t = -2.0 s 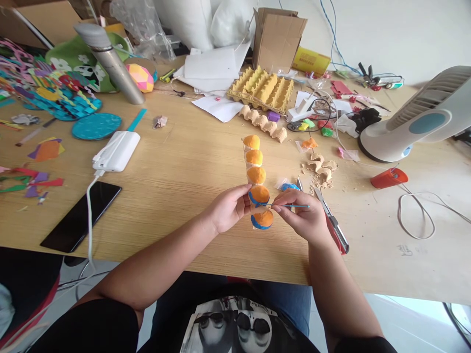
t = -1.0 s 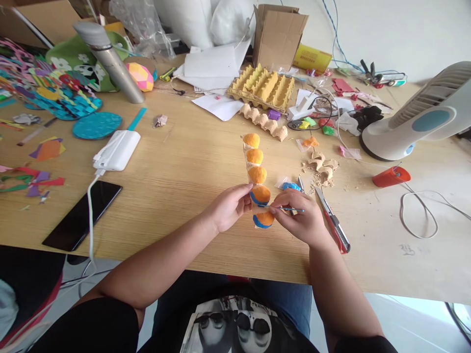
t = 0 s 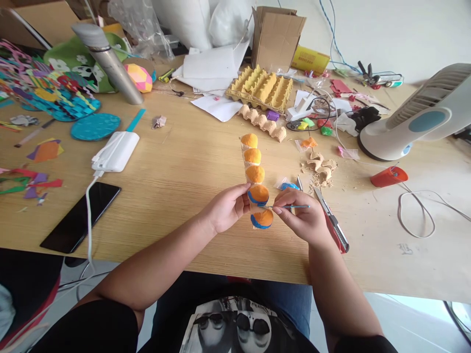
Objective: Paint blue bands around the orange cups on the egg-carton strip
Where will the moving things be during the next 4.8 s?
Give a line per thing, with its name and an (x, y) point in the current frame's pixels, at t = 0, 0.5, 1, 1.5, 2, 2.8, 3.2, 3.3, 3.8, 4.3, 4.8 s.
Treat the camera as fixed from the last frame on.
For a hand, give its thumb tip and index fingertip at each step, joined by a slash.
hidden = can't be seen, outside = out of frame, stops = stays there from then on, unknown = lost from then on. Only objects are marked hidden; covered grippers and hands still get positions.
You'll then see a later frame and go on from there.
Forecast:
right hand: (272, 207)/(276, 211) (273, 203)/(273, 208) (280, 201)/(281, 209) (280, 201)/(281, 210) (278, 202)/(279, 210) (277, 203)/(278, 211) (275, 203)/(276, 210) (275, 203)/(277, 209) (276, 204)/(275, 206) (272, 205)/(273, 211) (268, 206)/(272, 213)

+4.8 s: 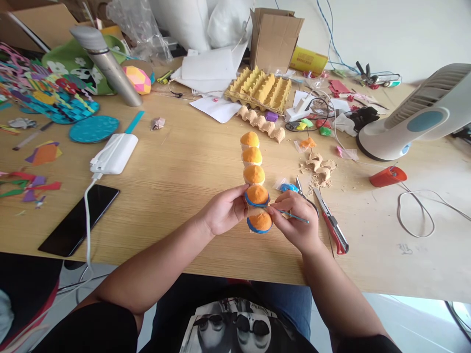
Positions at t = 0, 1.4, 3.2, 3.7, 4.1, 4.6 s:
egg-carton strip with orange cups: (254, 179) (258, 182) (256, 181) (255, 179) (263, 175) (259, 177)
thin blue brush-like tool: (287, 214) (291, 215) (303, 193) (284, 204) stops
left hand: (250, 185)/(256, 185) (253, 185)/(262, 192) (252, 184)/(256, 190) (251, 180)/(257, 188) (255, 191)/(263, 197) (261, 200)/(261, 201)
right hand: (267, 208)/(270, 214) (272, 212)/(275, 217) (294, 184)/(286, 185) (270, 194)/(265, 200) (273, 195)/(266, 194) (271, 202)/(263, 198)

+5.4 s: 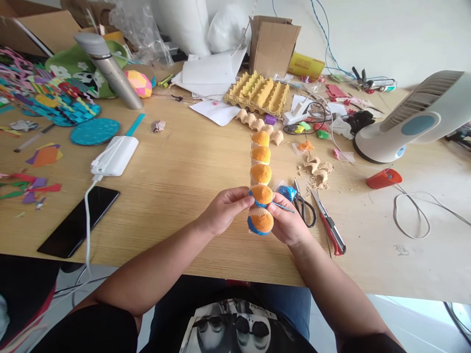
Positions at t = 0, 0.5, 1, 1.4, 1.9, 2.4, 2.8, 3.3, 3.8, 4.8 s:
thin blue brush-like tool: (281, 207) (280, 208) (282, 207) (283, 208) (282, 208) (285, 207) (279, 208) (288, 213) (286, 210) (288, 214)
left hand: (255, 198)/(262, 201) (253, 193)/(260, 202) (258, 206)/(260, 203) (260, 209)/(256, 207) (259, 207)/(256, 206) (247, 184)/(260, 200) (251, 184)/(261, 193) (248, 184)/(257, 193) (249, 184)/(260, 193) (253, 186)/(259, 194)
right hand: (269, 205)/(263, 200) (267, 208)/(264, 202) (270, 204)/(266, 200) (268, 205)/(266, 203) (267, 207)/(264, 205) (268, 204)/(266, 203) (264, 203)/(261, 204) (279, 207)/(279, 207) (268, 206)/(271, 211) (269, 206)/(273, 213)

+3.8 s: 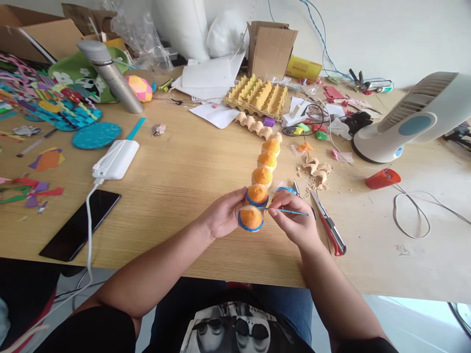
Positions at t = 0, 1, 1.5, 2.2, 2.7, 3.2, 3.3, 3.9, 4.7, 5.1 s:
thin blue brush-like tool: (286, 211) (288, 215) (286, 217) (287, 218) (288, 220) (287, 220) (287, 221) (284, 221) (283, 221) (280, 221)

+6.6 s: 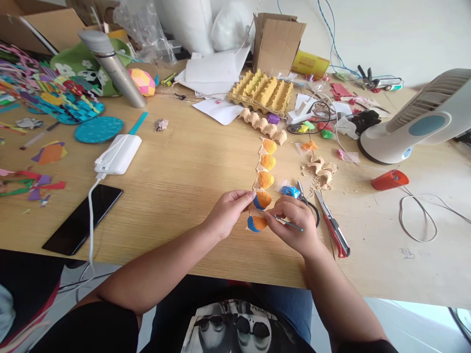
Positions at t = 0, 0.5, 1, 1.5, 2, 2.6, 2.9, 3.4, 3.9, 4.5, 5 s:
thin blue brush-like tool: (283, 221) (281, 219) (282, 220) (281, 220) (282, 221) (281, 222) (283, 219) (296, 208) (290, 216) (292, 219) (294, 216)
left hand: (261, 191)/(261, 201) (261, 191)/(261, 202) (261, 191)/(262, 201) (260, 191)/(261, 202) (260, 191)/(261, 201) (261, 191)/(263, 201) (261, 191)/(263, 202) (258, 189)/(261, 198) (253, 185)/(262, 194) (258, 189)/(266, 198) (257, 188)/(263, 196)
right hand: (266, 211)/(269, 219) (266, 208)/(271, 218) (267, 209)/(273, 220) (265, 211)/(271, 221) (265, 211)/(271, 220) (265, 212)/(269, 221) (267, 209)/(272, 219) (281, 200)/(285, 209) (274, 209)/(278, 217) (273, 209)/(277, 217) (276, 211)/(282, 218)

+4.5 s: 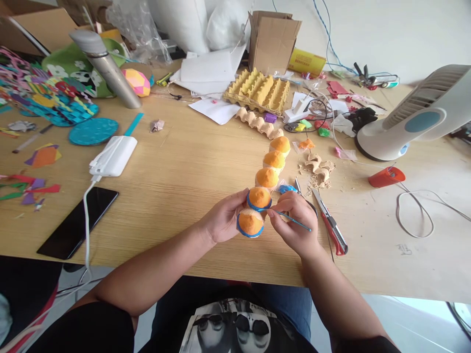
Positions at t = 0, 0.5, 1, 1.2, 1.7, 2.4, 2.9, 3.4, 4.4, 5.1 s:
left hand: (254, 188)/(263, 197) (254, 188)/(260, 195) (253, 189)/(259, 205) (253, 191)/(259, 204) (253, 188)/(259, 201) (253, 190)/(255, 205) (253, 190)/(255, 204) (254, 191)/(256, 206) stops

